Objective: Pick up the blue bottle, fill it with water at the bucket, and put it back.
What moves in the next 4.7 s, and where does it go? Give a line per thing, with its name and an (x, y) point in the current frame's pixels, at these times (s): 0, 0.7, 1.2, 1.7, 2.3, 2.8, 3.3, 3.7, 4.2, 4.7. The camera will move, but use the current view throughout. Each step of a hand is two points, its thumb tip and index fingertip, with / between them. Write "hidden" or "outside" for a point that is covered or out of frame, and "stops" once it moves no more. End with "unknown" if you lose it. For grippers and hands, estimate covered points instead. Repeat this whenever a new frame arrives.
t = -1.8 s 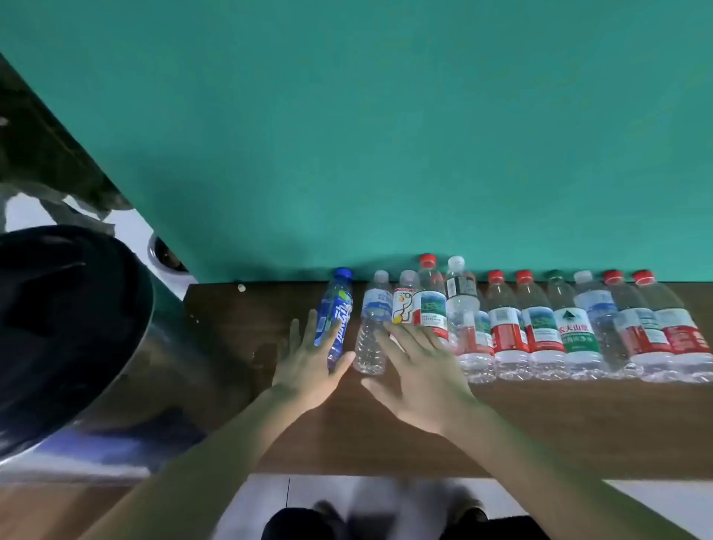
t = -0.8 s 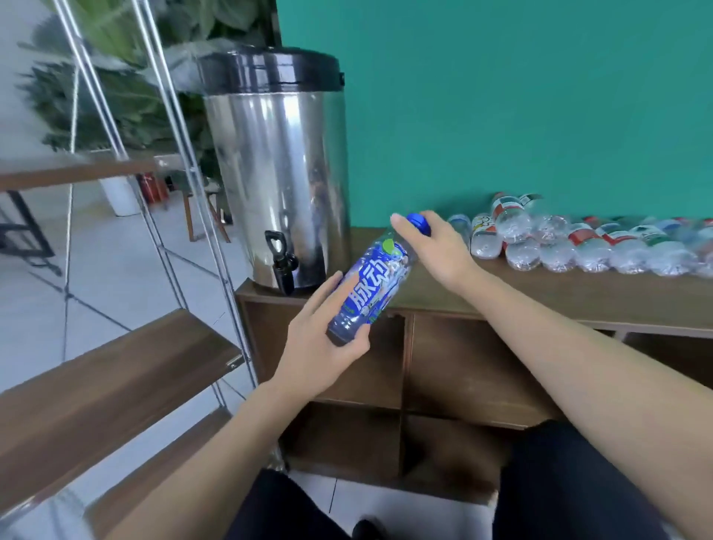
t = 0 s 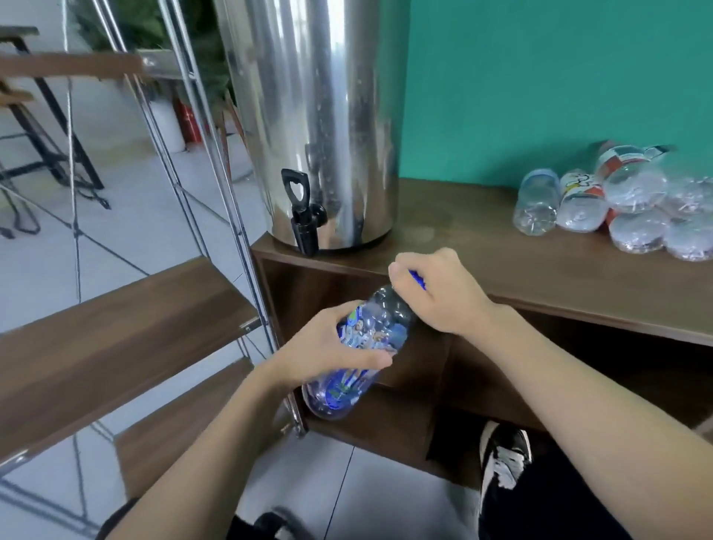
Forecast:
blue-labelled plastic bottle: (356, 354) (324, 350) (321, 349) (320, 334) (315, 310) (314, 307) stops
blue bottle cap: (416, 279) (366, 287) (386, 256) (395, 258) stops
black tap lever: (295, 188) (295, 188) (295, 188) (295, 188) (295, 185) (290, 233) (283, 229) stops
left hand: (390, 364)/(384, 326) (352, 366)/(341, 325) (342, 361)/(334, 322) (352, 334)/(319, 307) (345, 306)/(304, 279) (344, 298)/(302, 272) (350, 296)/(307, 273) (354, 297)/(316, 278) (348, 295)/(310, 275) (351, 295)/(311, 273)
right hand: (392, 258)/(417, 287) (360, 286)/(350, 280) (383, 270)/(367, 250) (377, 259)/(386, 242) (285, 177)/(289, 181) (279, 233)/(276, 216) (383, 248)/(388, 246) (380, 266)/(399, 255) (378, 265)/(394, 260) (378, 263)/(390, 258)

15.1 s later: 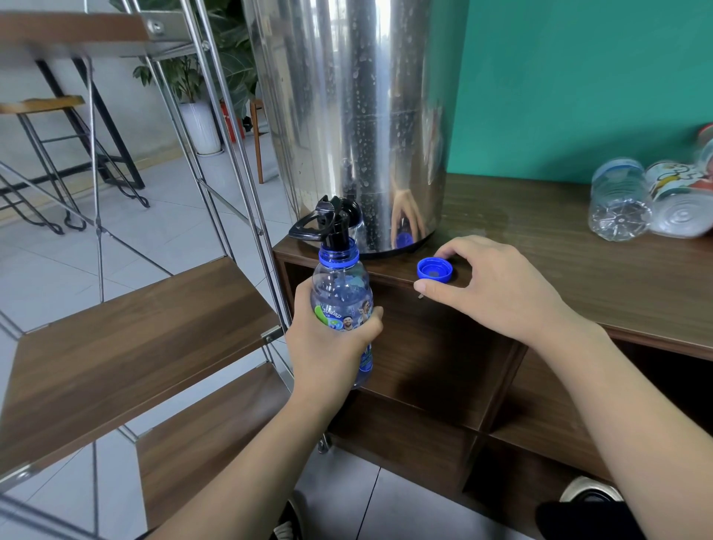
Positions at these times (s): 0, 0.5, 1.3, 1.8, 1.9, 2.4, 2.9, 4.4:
right hand: (418, 283)/(437, 269) (419, 284)/(438, 267) (418, 283)/(437, 266) (415, 282)/(436, 265) (416, 282)/(435, 266) (374, 234)/(389, 207) (306, 239)/(315, 222) (313, 225)/(325, 221)

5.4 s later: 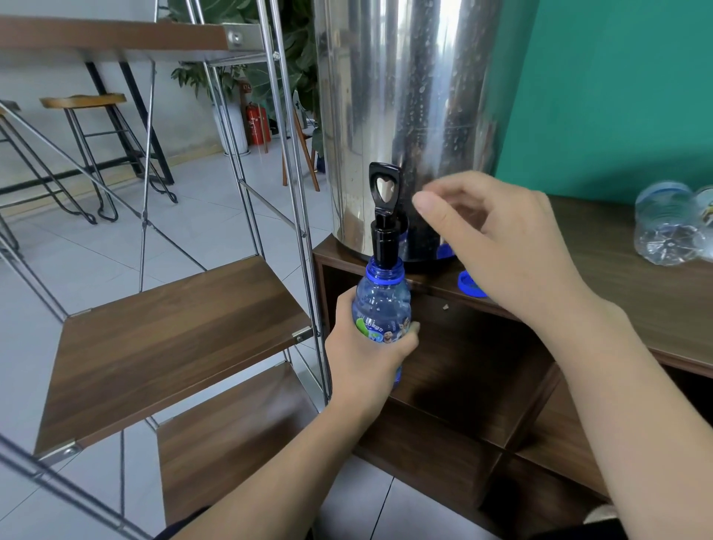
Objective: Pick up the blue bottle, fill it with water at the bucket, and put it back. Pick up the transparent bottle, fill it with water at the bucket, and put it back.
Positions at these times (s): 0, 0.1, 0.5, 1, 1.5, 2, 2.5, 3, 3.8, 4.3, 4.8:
blue-labelled plastic bottle: (382, 327) (382, 328) (381, 337) (387, 362) (417, 392) (431, 401) (438, 408) (461, 421) (560, 223) (578, 190) (559, 191)
blue bottle cap: (471, 285) (471, 285) (477, 280) (426, 292) (450, 323) (471, 351) (484, 340) (499, 332) (606, 97) (604, 91) (589, 93)
left hand: (419, 328)/(372, 286) (419, 327)/(371, 287) (417, 336)/(371, 296) (423, 366)/(376, 315) (447, 402)/(412, 340) (457, 415)/(428, 348) (464, 429)/(441, 354) (491, 434)/(462, 364) (612, 242)/(546, 183) (611, 205)/(557, 175) (491, 299)/(480, 287)
right hand: (420, 195)/(423, 196) (443, 215)/(453, 226) (448, 293)/(470, 277) (413, 320)/(404, 267) (437, 338)/(413, 305) (441, 314)/(463, 310) (439, 329)/(496, 331) (461, 307)/(488, 322) (632, 279)/(644, 308) (609, 295)/(621, 300) (521, 259)/(540, 247)

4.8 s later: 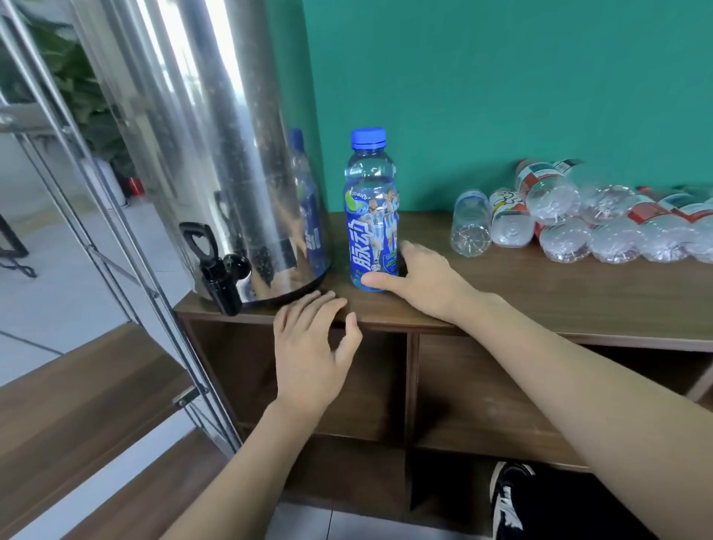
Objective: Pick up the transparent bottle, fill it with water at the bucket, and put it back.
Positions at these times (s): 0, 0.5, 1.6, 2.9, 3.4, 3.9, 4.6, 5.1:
blue-labelled plastic bottle: (371, 215) (348, 196) stops
blue bottle cap: (369, 138) (344, 131) stops
transparent bottle with pale blue label: (471, 224) (471, 224) (385, 273) (306, 359) (288, 374) (267, 418) (253, 387) (251, 377)
white bottle cap: hidden hidden (414, 226) (325, 310) (322, 334) (323, 307) (323, 314) (323, 314)
left hand: (346, 315)/(340, 305) (345, 314)/(339, 303) (378, 328)/(339, 281) (336, 380)/(297, 324) (312, 396)/(282, 333) (299, 411)/(296, 368) (279, 367)/(238, 346) (278, 350)/(239, 329)
right hand: (361, 275)/(385, 259) (354, 244)/(376, 256) (415, 268)/(406, 255) (316, 308)/(316, 300) (310, 324)/(327, 337) (332, 319)/(306, 303) (260, 274)/(269, 247) (178, 240)/(182, 235)

